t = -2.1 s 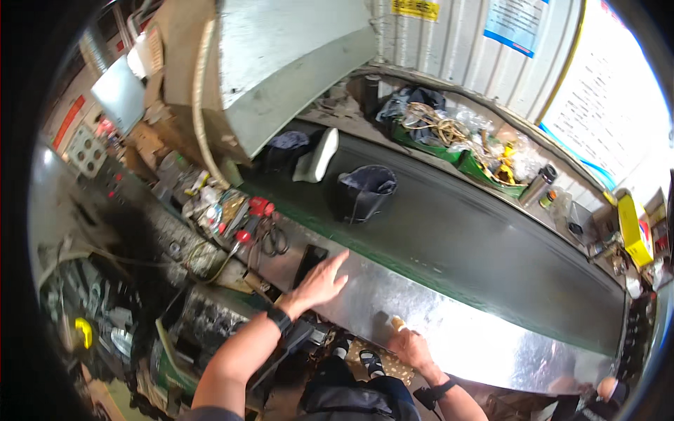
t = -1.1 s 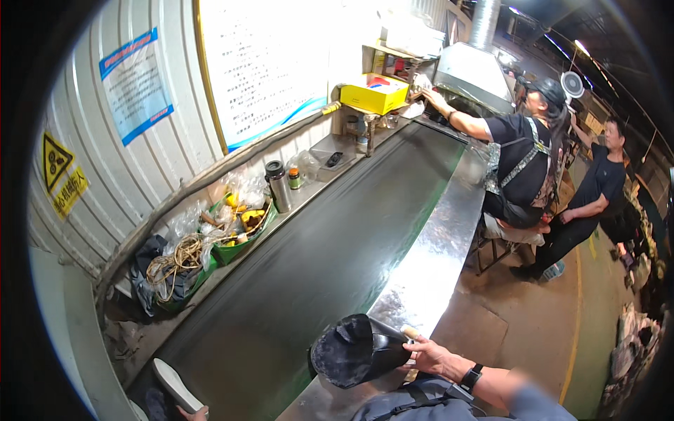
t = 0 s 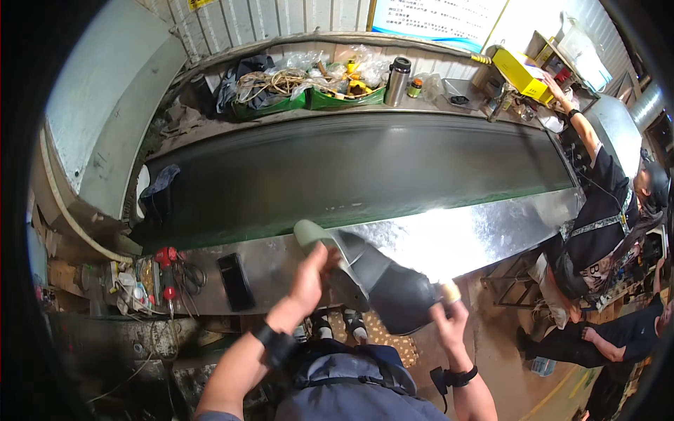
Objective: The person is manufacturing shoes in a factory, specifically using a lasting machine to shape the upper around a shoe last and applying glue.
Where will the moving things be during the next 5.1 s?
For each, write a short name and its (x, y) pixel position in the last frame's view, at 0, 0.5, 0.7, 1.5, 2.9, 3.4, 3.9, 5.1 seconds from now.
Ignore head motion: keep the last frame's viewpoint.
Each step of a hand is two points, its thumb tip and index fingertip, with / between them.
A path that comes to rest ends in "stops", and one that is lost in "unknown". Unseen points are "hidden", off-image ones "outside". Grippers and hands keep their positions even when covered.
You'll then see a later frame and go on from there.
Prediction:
black leather shoe upper: (392, 289) (332, 265) (305, 256) (348, 264) (338, 271) (311, 309) outside outside
pale green shoe last: (329, 258) (350, 297) hidden hidden hidden (346, 351) outside outside
left hand: (334, 255)/(346, 260) (299, 214)/(297, 220) (288, 220)/(289, 229) (314, 237)/(311, 242) (325, 247)/(309, 244) (275, 270)/(271, 272) outside outside
right hand: (429, 307)/(435, 289) (345, 314)/(371, 278) (340, 315)/(355, 278) (375, 330)/(384, 294) (361, 336)/(363, 298) (359, 347)/(353, 298) outside/(218, 414) outside

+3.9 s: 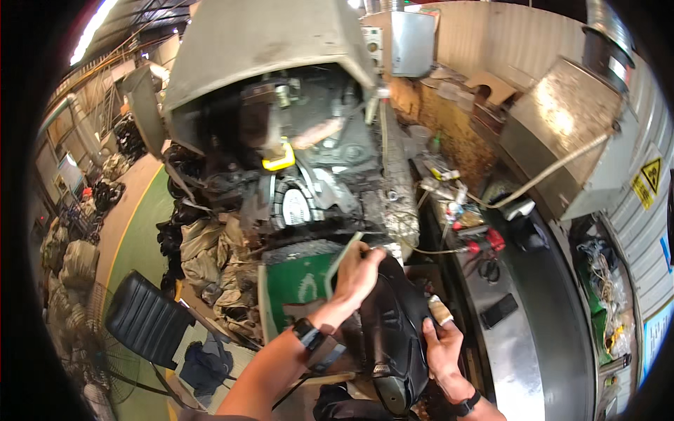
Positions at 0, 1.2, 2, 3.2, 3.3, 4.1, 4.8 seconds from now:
black leather shoe upper: (395, 328) (316, 234) (320, 247) (326, 245) (326, 245) (306, 237) (304, 240)
pale green shoe last: (391, 392) (310, 274) (317, 289) (339, 302) (339, 302) (308, 267) (299, 269)
left hand: (381, 250)/(373, 252) (281, 235)/(290, 243) (289, 242)/(300, 246) (246, 291)/(241, 282) (242, 288)/(237, 280) (321, 272)/(281, 239) (287, 248)/(285, 233)
right hand: (426, 322)/(432, 306) (330, 240)/(328, 239) (332, 237)/(331, 234) (413, 276)/(413, 275) (411, 275)/(412, 274) (355, 272)/(358, 264) (354, 274)/(357, 267)

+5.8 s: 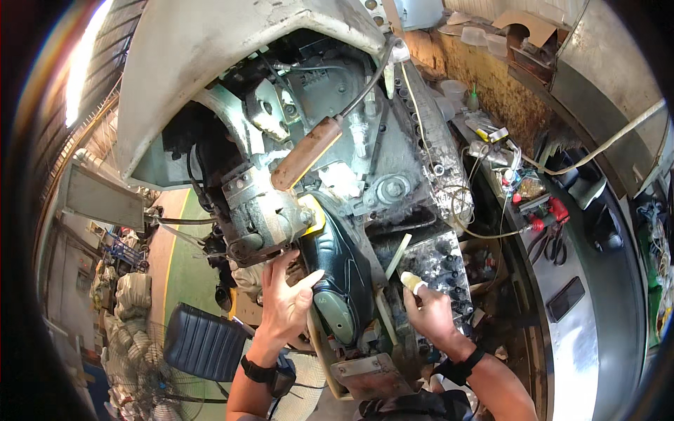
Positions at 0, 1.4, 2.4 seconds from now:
black leather shoe upper: (337, 268) (337, 268) (421, 384)
pale green shoe last: (335, 313) (335, 313) outside
left hand: (308, 290)/(318, 273) (228, 269)/(234, 284) (401, 382)/(404, 336)
right hand: (408, 291)/(415, 295) (372, 312)/(397, 277) outside/(459, 419)

